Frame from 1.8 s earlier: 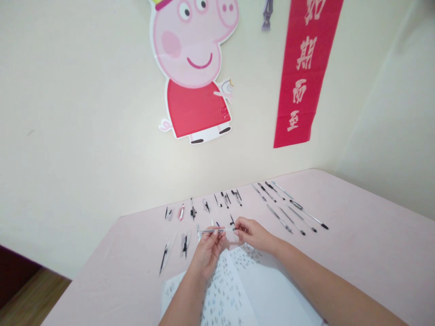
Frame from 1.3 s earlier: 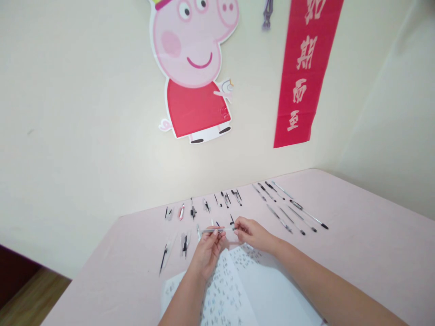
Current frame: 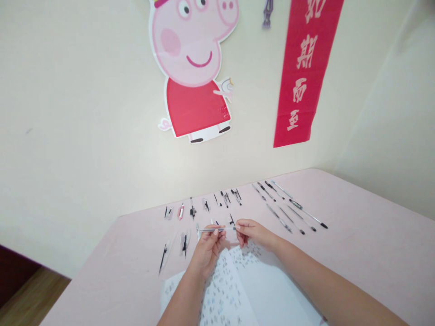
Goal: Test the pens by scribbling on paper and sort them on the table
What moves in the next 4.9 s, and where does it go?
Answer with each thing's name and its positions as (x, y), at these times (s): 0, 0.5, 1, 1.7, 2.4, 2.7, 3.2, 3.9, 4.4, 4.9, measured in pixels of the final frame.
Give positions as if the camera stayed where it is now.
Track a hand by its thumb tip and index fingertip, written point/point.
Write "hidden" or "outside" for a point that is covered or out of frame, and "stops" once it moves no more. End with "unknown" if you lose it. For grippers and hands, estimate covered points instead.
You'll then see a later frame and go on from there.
translucent pen with black end: (217, 229) (222, 238) (229, 244) (254, 236) (255, 255) stops
left hand: (220, 230)/(218, 228) (221, 231)/(224, 234) (229, 236)/(234, 240) (233, 239)/(235, 243) stops
right hand: (234, 226)/(240, 235) (234, 232)/(223, 221) (233, 236)/(224, 232) (243, 239)/(248, 242) (250, 271)/(245, 271) (248, 269)/(243, 270) (249, 270)/(243, 271) (250, 270)/(243, 272) (250, 270)/(244, 273) (251, 268)/(246, 269)

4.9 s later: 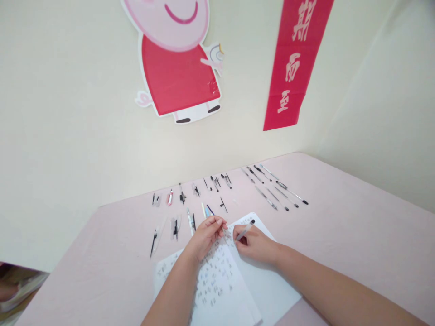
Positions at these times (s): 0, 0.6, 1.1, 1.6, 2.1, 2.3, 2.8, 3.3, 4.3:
translucent pen with black end: (245, 231) (247, 228) (248, 225) (247, 226) (247, 226) (247, 226) (248, 226) (261, 224) (238, 220)
right hand: (241, 244)/(237, 245) (241, 243)/(236, 242) (243, 240)/(240, 241) (244, 242)/(240, 244) (244, 241)/(240, 243) (244, 241)/(241, 243) (244, 241)/(241, 243) (246, 211)/(240, 210) (238, 215)/(231, 205)

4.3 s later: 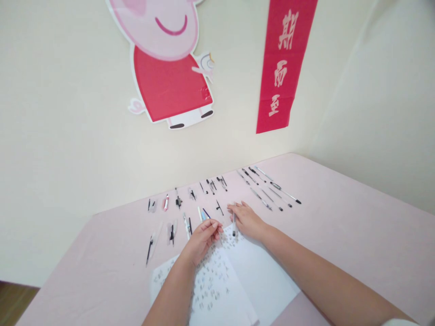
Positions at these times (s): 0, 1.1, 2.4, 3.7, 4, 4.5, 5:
translucent pen with black end: (234, 222) (239, 223) (237, 212) (233, 211) (223, 210) (221, 214) (237, 195)
left hand: (220, 223)/(221, 226) (217, 222)/(217, 216) (219, 223)/(217, 224) (216, 221)/(213, 220) (206, 216)/(204, 217) (202, 215)/(200, 211) (216, 222)/(215, 215)
right hand: (233, 217)/(227, 208) (227, 218)/(220, 216) (226, 216)/(227, 217) (231, 210)/(232, 212) (239, 201)/(240, 203) (237, 216)/(235, 217) (248, 200)/(248, 202)

